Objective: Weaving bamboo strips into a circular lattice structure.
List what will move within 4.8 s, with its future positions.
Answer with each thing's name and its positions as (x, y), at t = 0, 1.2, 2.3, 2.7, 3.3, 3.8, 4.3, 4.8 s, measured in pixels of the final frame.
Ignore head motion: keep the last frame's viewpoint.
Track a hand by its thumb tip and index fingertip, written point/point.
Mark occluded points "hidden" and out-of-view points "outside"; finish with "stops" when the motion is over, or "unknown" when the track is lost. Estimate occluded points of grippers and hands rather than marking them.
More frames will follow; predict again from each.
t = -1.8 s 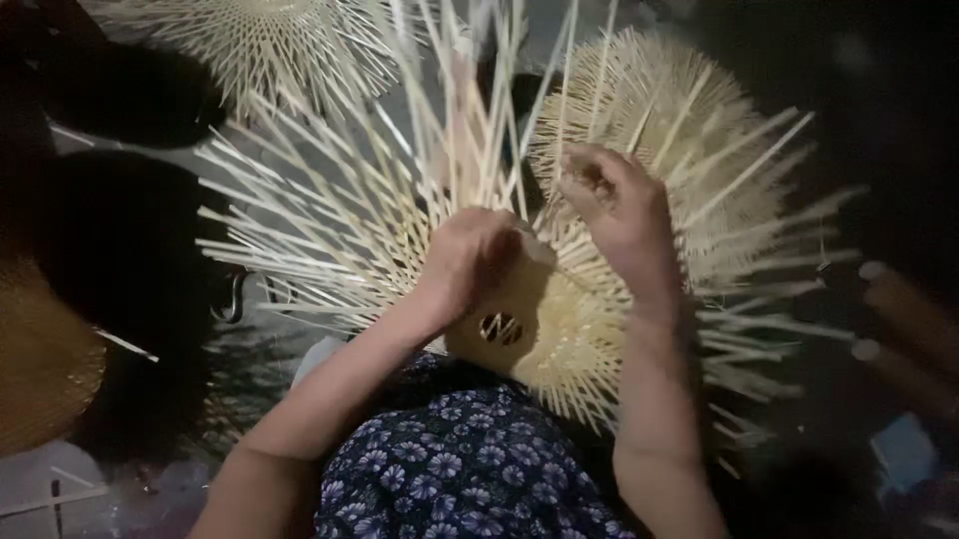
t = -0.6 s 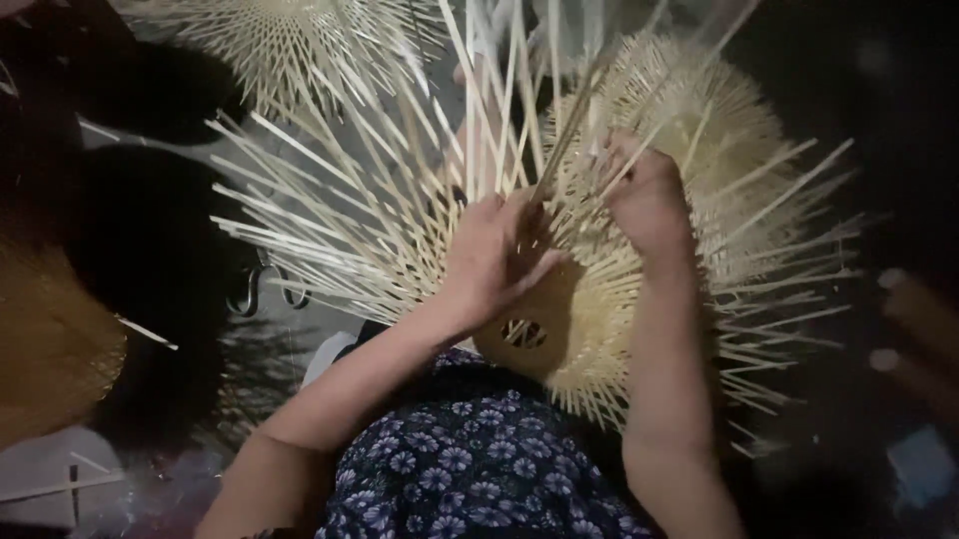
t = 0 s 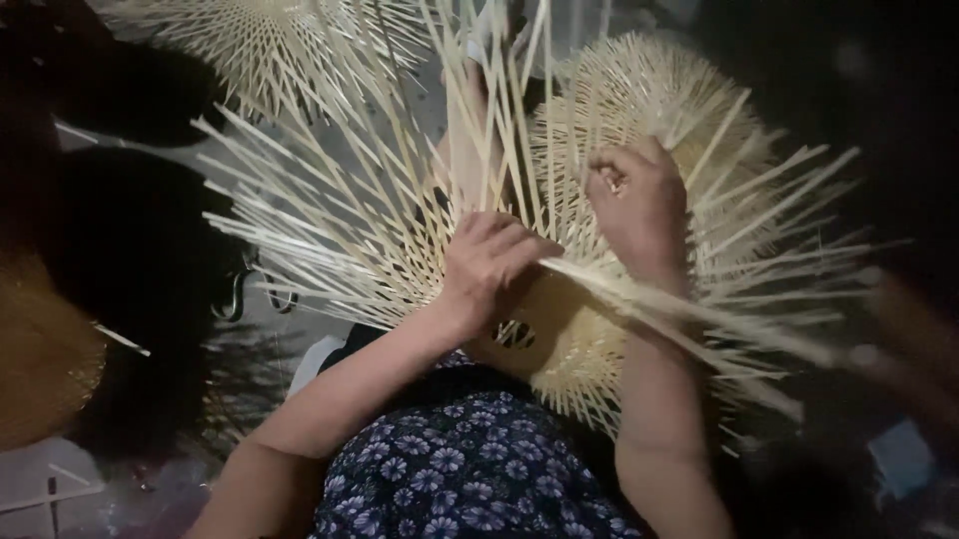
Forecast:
left hand: (552, 250)/(554, 244) (534, 234)/(527, 221) (534, 256)/(544, 243) (529, 234)/(523, 219) (525, 248)/(530, 239) (533, 259)/(535, 232) (527, 262)/(538, 238) (523, 268)/(537, 238)
right hand: (588, 183)/(593, 169) (595, 230)/(599, 222) (549, 190)/(551, 182) (588, 207)/(598, 201) (571, 166)/(577, 146) (615, 155)/(621, 150) (621, 148)/(609, 131) (615, 138)/(621, 152)

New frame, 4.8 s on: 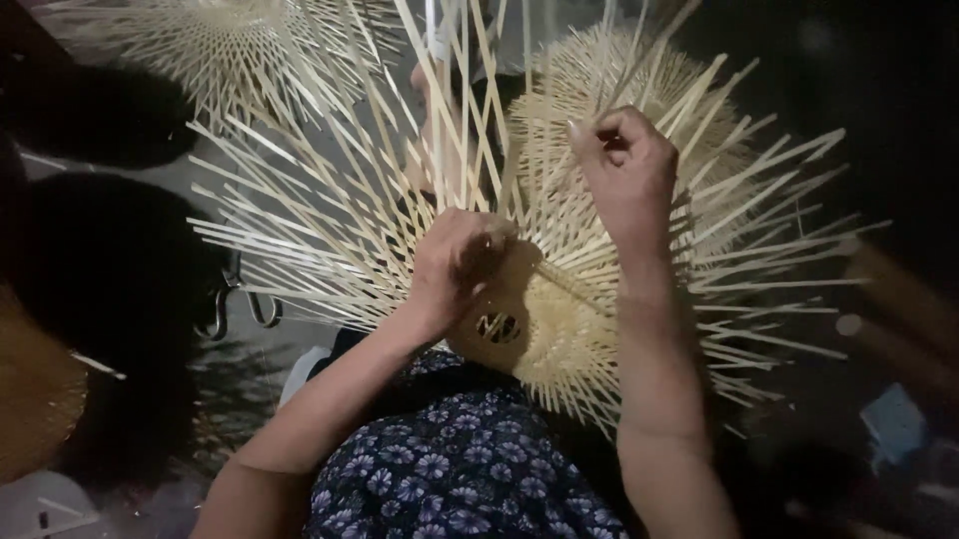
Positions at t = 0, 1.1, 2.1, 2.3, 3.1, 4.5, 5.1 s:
partly woven bamboo lattice with long loose strips: (515, 289) (504, 288) (507, 288) (507, 286) (564, 181) (471, 262) (463, 260)
left hand: (497, 264)/(506, 233) (510, 257)/(518, 241) (504, 232)/(496, 221) (492, 231)/(502, 231) (521, 57)/(487, 53) (496, 219)/(500, 172) (492, 222)/(491, 192)
right hand: (576, 129)/(584, 141) (515, 193)/(524, 184) (568, 236)/(560, 216) (569, 238)/(565, 236) (622, 110)/(635, 61) (543, 183)/(547, 170) (542, 190)/(551, 181)

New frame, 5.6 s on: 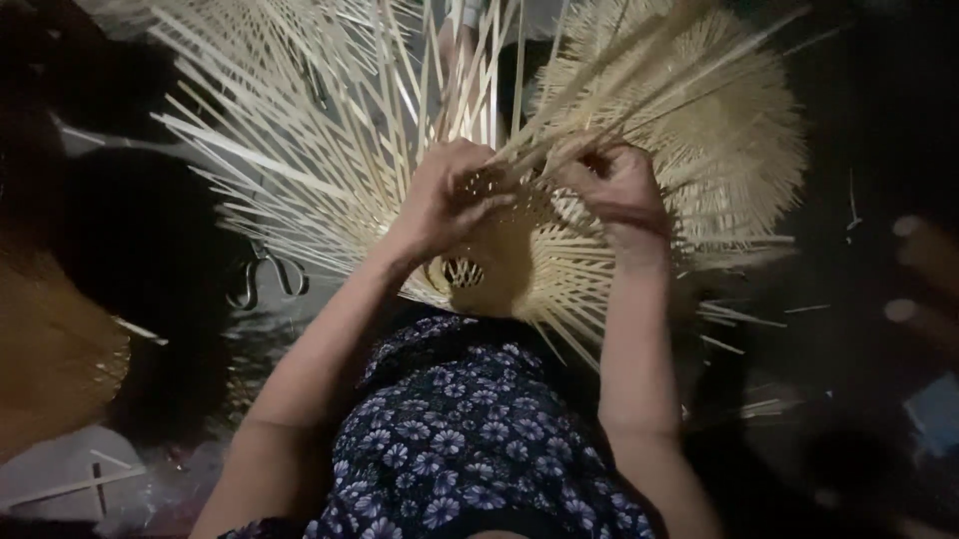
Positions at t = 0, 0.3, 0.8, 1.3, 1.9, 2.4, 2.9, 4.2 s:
left hand: (517, 197)/(525, 180) (519, 206)/(520, 198) (512, 207)/(516, 190) (516, 197)/(512, 179) (511, 192)/(500, 176) (506, 208)/(503, 191) (496, 208)/(504, 195) (524, 226)/(513, 213)
right hand: (544, 161)/(546, 166) (533, 169)/(549, 165) (568, 147)/(596, 119) (550, 151)/(565, 154) (537, 170)/(548, 150) (522, 190)/(539, 175) (523, 176)/(527, 174) (546, 142)/(555, 139)

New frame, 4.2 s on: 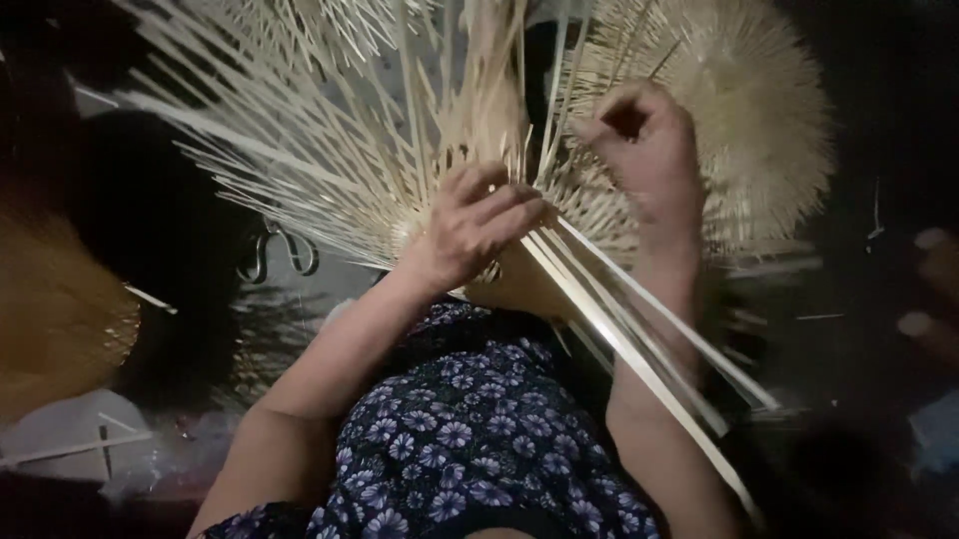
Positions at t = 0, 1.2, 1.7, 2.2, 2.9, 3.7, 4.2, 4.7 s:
partly woven bamboo lattice with long loose strips: (489, 240) (490, 235) (490, 240) (491, 237) (498, 242) (503, 243) stops
left hand: (549, 218)/(539, 204) (531, 169)/(527, 169) (537, 168)/(528, 136) (522, 167)/(503, 153) (547, 185)/(515, 170) (540, 204)/(549, 194) (531, 208)/(547, 185) (543, 200)/(550, 179)
right hand: (579, 131)/(588, 128) (579, 168)/(590, 163) (595, 122)/(606, 90) (591, 119)/(589, 92) (577, 117)/(582, 112) (601, 130)/(611, 122) (596, 131)/(612, 122) (605, 130)/(619, 137)

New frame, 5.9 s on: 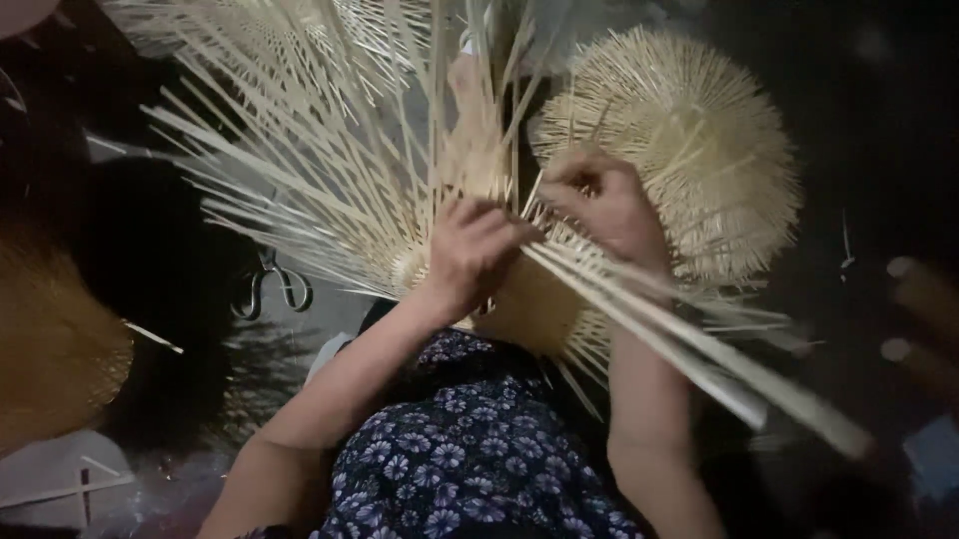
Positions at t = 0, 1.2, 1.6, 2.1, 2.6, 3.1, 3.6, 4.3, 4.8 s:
left hand: (534, 239)/(537, 229) (525, 232)/(510, 179) (515, 233)/(506, 211) (511, 235)/(501, 215) (518, 227)/(522, 228) (514, 239)/(510, 224) (523, 232)/(505, 226) (525, 229)/(512, 219) (528, 240)/(526, 233)
right hand: (537, 197)/(546, 190) (583, 179)/(582, 160) (560, 199)/(561, 184) (577, 198)/(583, 188) (535, 203)/(545, 199) (588, 158)/(594, 141) (578, 158)/(599, 153) (567, 165)/(586, 152) (567, 181)/(576, 173)

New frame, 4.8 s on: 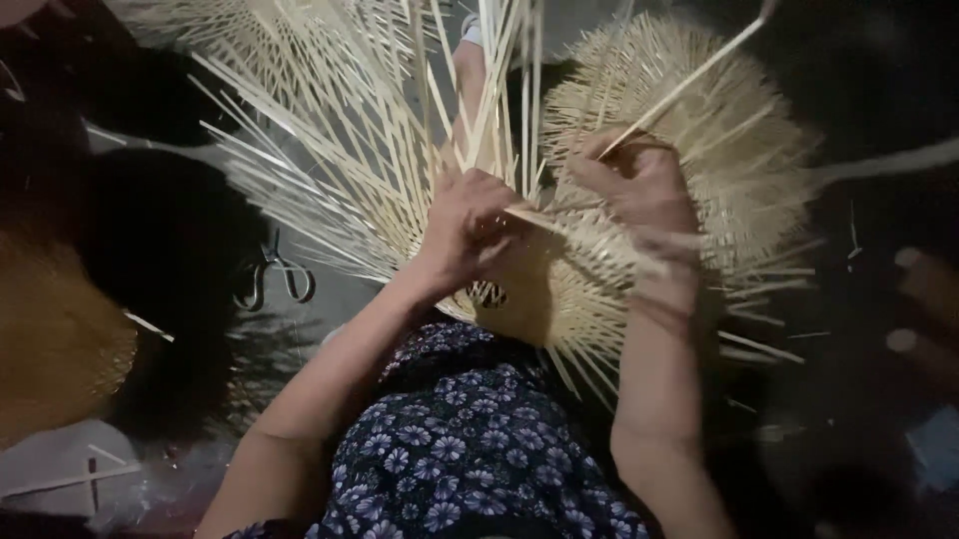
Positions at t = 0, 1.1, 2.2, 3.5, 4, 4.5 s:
left hand: (531, 228)/(530, 221) (520, 217)/(516, 209) (522, 206)/(523, 196) (520, 196)/(517, 182) (516, 163)/(472, 89) (539, 209)/(534, 189)
right hand: (572, 168)/(580, 160) (593, 151)/(592, 143) (585, 164)/(577, 146) (585, 197)/(586, 184) (583, 132)/(587, 104) (583, 147)/(589, 121)

